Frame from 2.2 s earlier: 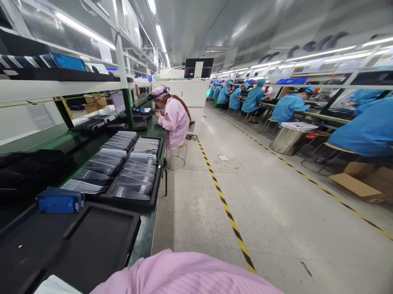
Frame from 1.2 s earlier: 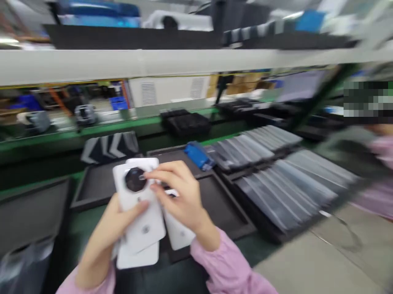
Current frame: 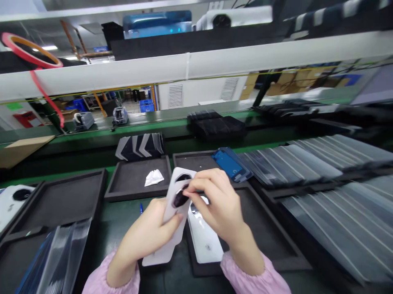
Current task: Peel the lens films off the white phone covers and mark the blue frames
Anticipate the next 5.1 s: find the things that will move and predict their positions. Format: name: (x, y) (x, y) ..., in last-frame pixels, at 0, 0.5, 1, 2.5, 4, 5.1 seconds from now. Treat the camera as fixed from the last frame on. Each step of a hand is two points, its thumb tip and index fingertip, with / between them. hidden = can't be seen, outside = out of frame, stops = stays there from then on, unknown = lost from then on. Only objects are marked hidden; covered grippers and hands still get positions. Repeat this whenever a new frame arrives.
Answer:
bunch of white phone covers: (171, 216) (170, 220) (172, 221) (172, 232) (176, 220) (198, 182)
clear round lens film: (181, 197) (225, 174) (240, 161) (235, 161) (185, 190) hidden
left hand: (182, 214)/(183, 217) (183, 212)/(189, 192) (186, 219)/(192, 197) (186, 229)/(195, 205) (194, 222)/(190, 201) (220, 223)/(210, 182)
right hand: (187, 186)/(188, 195) (246, 170)/(248, 178) (245, 161)/(248, 168) (239, 163)/(245, 170) (198, 183)/(202, 183) (179, 214)/(199, 174)

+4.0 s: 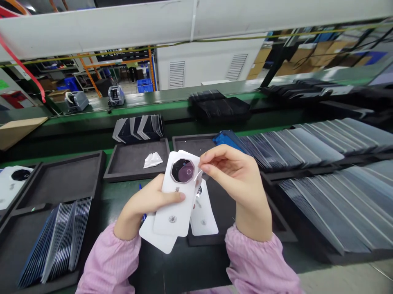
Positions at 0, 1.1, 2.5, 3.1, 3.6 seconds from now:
bunch of white phone covers: (175, 198) (199, 163) (195, 200) (196, 197) (209, 186)
white phone cover: (202, 210) (202, 210) (196, 206) (196, 202) hidden
left hand: (194, 200)/(190, 182) (219, 201)/(212, 163) (191, 178)/(187, 172) (189, 179)/(186, 170) (223, 199)/(221, 175)
right hand: (199, 164)/(204, 163) (178, 193)/(200, 155) (193, 199)/(199, 187) (188, 182)/(191, 183) (195, 195)/(201, 188)

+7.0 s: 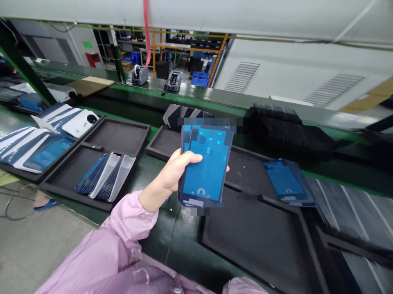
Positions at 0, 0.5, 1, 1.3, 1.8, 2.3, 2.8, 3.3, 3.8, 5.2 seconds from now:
stack of blue-filmed phone panels: (205, 167) (204, 165) (207, 170) (213, 175) (206, 173) (205, 167) (199, 165) (196, 165) (198, 166) (187, 150)
stack of blue-filmed phone panels: hidden hidden hidden hidden (267, 176) (255, 173) (261, 170) (266, 178) (264, 180) (238, 167)
left hand: (206, 157)/(216, 150) (207, 156)/(218, 150) (211, 161)/(220, 155) (219, 163)/(217, 158) (215, 161)/(220, 156) (216, 155)/(211, 148) (208, 142)/(210, 146) (175, 127)/(213, 145) (196, 136)/(216, 148) (211, 147)/(201, 143)

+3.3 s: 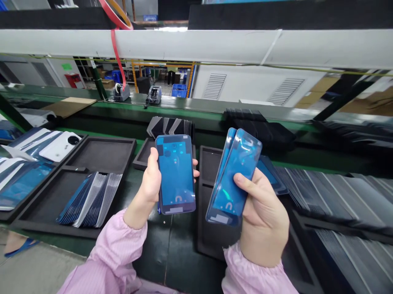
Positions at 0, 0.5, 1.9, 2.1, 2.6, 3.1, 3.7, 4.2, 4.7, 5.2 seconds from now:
stack of blue-filmed phone panels: (176, 174) (176, 176) (165, 162) (172, 165) (174, 167) (173, 174) (176, 177) stops
stack of blue-filmed phone panels: (234, 177) (232, 179) (210, 172) (215, 171) (210, 172) (235, 176) (248, 193) (246, 202) (242, 207) (240, 199)
left hand: (154, 141)/(189, 154) (169, 149)/(191, 157) (183, 157)/(178, 153) (190, 164)/(184, 156) (185, 157)/(186, 156) (146, 142)/(187, 151) (146, 142)/(191, 155) (149, 141)/(193, 158) (149, 142)/(193, 155) (157, 149)/(193, 157)
right hand: (230, 170)/(233, 162) (228, 170)/(228, 162) (200, 170)/(207, 162) (207, 166)/(221, 151) (202, 171)/(205, 159) (252, 155)/(226, 151) (284, 153)/(233, 150) (300, 162)/(226, 138) (293, 171)/(240, 137) (247, 183)/(231, 162)

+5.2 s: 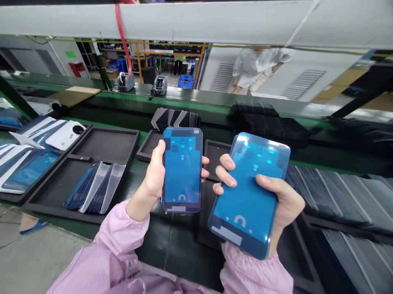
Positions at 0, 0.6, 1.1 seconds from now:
stack of blue-filmed phone panels: (250, 194) (249, 172) (239, 179)
right hand: (260, 177)/(243, 155) (248, 167)/(236, 156) (237, 167)/(236, 162)

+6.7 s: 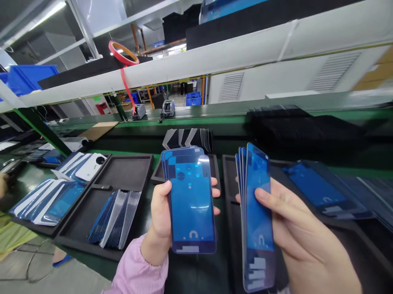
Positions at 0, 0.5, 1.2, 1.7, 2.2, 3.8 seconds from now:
stack of blue-filmed phone panels: (190, 200) (185, 195) (182, 194) (181, 196) (183, 196) (185, 178)
stack of blue-filmed phone panels: (256, 216) (257, 207) (252, 205) (251, 209) (254, 208) (230, 197)
left hand: (173, 178)/(205, 175) (166, 169)/(197, 168) (165, 171)/(197, 169) (164, 177)/(198, 170) (167, 176)/(201, 172) (197, 174)/(196, 172)
right hand: (247, 184)/(246, 165) (248, 180)/(243, 172) (250, 186)/(246, 176) (248, 190)/(243, 181) (248, 188)/(247, 179) (220, 188)/(230, 174)

